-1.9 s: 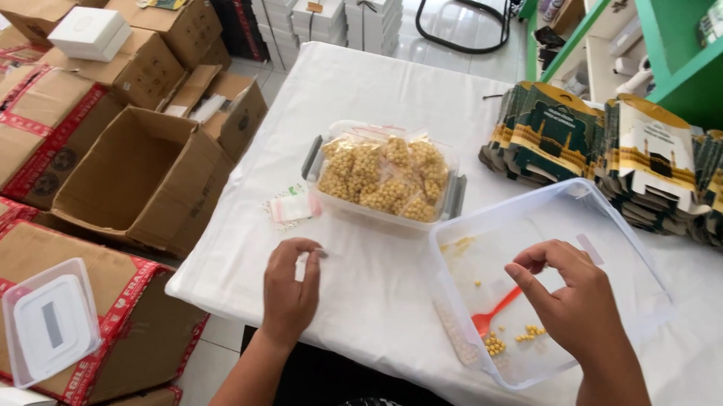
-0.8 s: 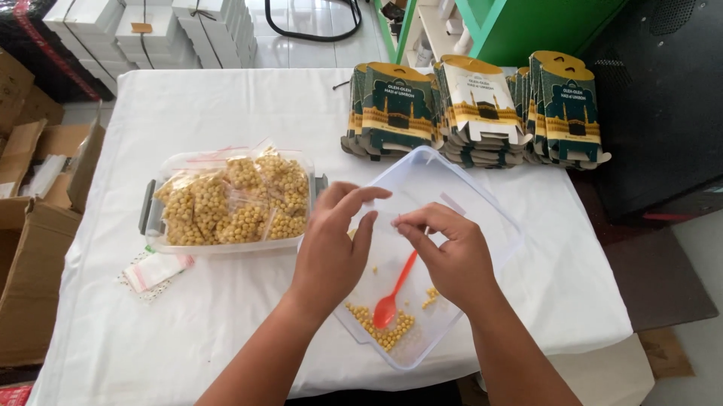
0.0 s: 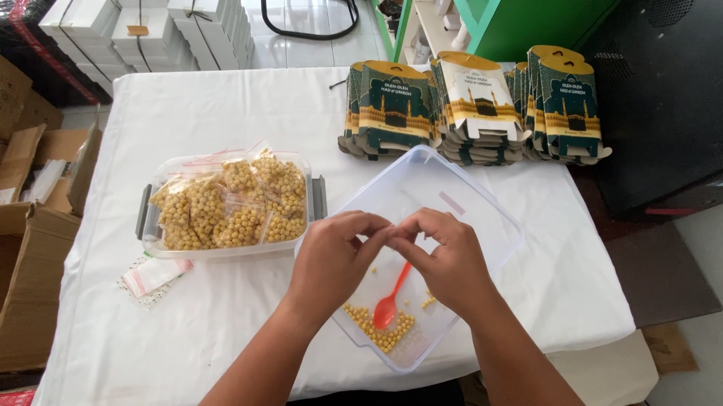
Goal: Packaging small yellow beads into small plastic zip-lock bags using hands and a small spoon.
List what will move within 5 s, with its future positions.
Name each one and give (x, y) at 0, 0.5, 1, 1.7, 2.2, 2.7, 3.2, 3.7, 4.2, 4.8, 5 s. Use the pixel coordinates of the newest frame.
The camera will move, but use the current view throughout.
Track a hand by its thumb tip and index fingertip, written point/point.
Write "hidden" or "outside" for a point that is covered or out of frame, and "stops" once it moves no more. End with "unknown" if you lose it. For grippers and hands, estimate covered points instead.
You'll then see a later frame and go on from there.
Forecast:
left hand: (389, 233)/(392, 226) (392, 234)/(391, 229) (384, 234)/(383, 234) (388, 237)/(384, 238) (393, 247)/(388, 248) (400, 250)/(411, 220) (405, 256)/(409, 221) (408, 253)/(417, 231) (411, 255)/(410, 228) (403, 254)/(402, 226) (401, 249)/(395, 215)
right hand: (387, 236)/(393, 244) (389, 233)/(389, 238) (390, 229)/(396, 240) (399, 231)/(398, 227) (396, 233)/(393, 235) (394, 230)/(400, 248) (400, 230)/(409, 251) (397, 231)/(411, 239) (396, 235)/(415, 242) (401, 240)/(414, 240) (405, 243)/(411, 244)

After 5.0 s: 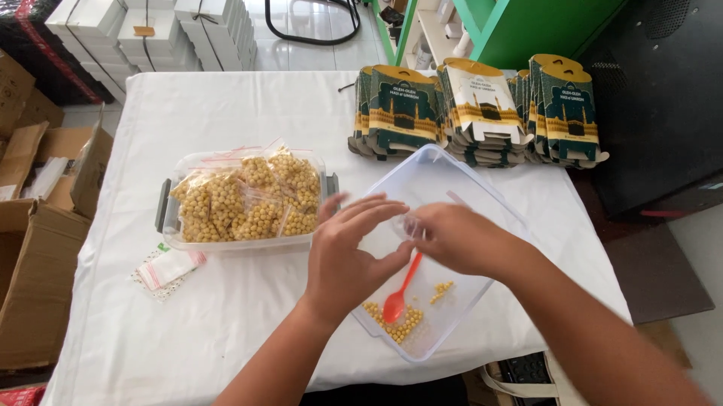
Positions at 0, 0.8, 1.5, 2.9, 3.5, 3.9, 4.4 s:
small clear zip-lock bag: (409, 227) (398, 219) (400, 219) (405, 246) (396, 232) (400, 231) (402, 237)
small red plastic spoon: (401, 293) (392, 307) (377, 305) (440, 230) (414, 253) (418, 287) (428, 276)
left hand: (413, 242)/(407, 209) (406, 235)/(395, 204) (410, 229)/(398, 199) (413, 259)/(409, 231) (405, 242)/(401, 216) (411, 245)/(403, 213) (412, 249)/(405, 219)
right hand: (413, 239)/(418, 240) (405, 288)/(403, 287) (394, 273)/(400, 274) (461, 220)/(468, 231) (434, 237)/(437, 249) (433, 267)/(435, 275) (446, 255)/(438, 262)

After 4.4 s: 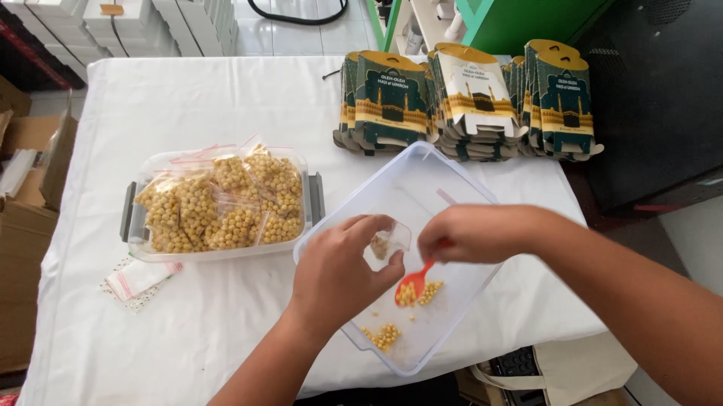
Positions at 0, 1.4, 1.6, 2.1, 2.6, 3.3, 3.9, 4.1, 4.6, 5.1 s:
small red plastic spoon: (416, 281) hidden (446, 259) (397, 314) (402, 319) (432, 221) (394, 290) (371, 307) (400, 319) (453, 236)
left hand: (398, 255)/(391, 223) (396, 258)/(391, 227) (394, 258)/(390, 227) (398, 262)/(387, 225) (399, 263)/(389, 226) (389, 254)/(385, 239) (395, 257)/(388, 229) (394, 257)/(388, 228) (397, 254)/(387, 227) (396, 256)/(392, 242)
right hand: (435, 257)/(426, 264) (448, 217)/(456, 231) (456, 236)/(462, 244) (413, 294)/(415, 297) (414, 298)/(412, 301) (457, 207)/(466, 220) (425, 260)/(421, 268) (409, 273)/(414, 280) (425, 293)/(415, 300) (495, 221)/(491, 237)

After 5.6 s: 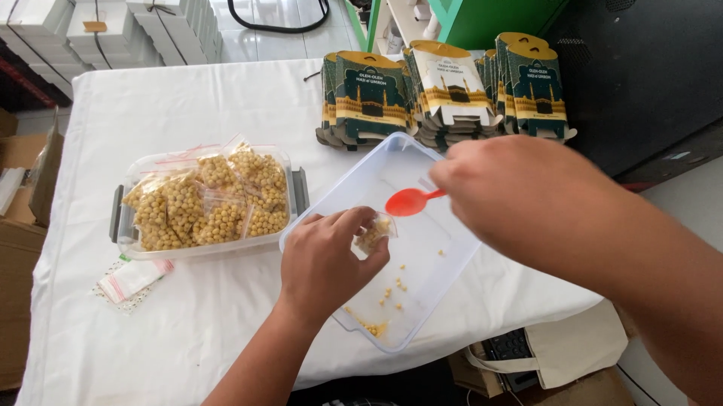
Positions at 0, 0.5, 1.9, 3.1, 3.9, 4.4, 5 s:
small red plastic spoon: (416, 200) (404, 234) (420, 254) (390, 294) (386, 311) (405, 290) (419, 203)
right hand: (476, 184)/(471, 207) (431, 223)/(431, 227) (456, 236)/(446, 246) (418, 263)/(419, 279) (406, 283)/(404, 292) (428, 263)/(425, 274) (450, 190)/(455, 205)

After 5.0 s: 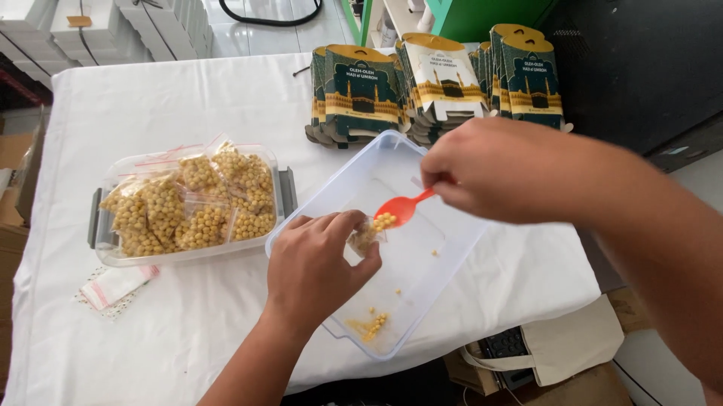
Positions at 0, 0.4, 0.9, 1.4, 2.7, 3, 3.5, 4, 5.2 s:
small clear zip-lock bag: (364, 238) (369, 229) (358, 220) (354, 214) (351, 225) (352, 229) (351, 230) (346, 239) (329, 232)
small red plastic spoon: (404, 206) (420, 217) (383, 273) stops
left hand: (368, 241)/(361, 229) (366, 239)/(361, 225) (366, 232)/(351, 205) (338, 213)/(340, 196) (347, 218)/(352, 213) (351, 224)/(352, 220) (347, 220)/(348, 217) (351, 225)/(351, 225) (360, 224)/(352, 220)
right hand: (436, 192)/(442, 207) (459, 203)/(463, 224) (350, 269)/(360, 229) (358, 224)/(364, 199) (357, 215)/(359, 221) (355, 222)/(357, 224) (360, 218)/(360, 224) (357, 223)/(356, 229) (389, 220)/(421, 237)

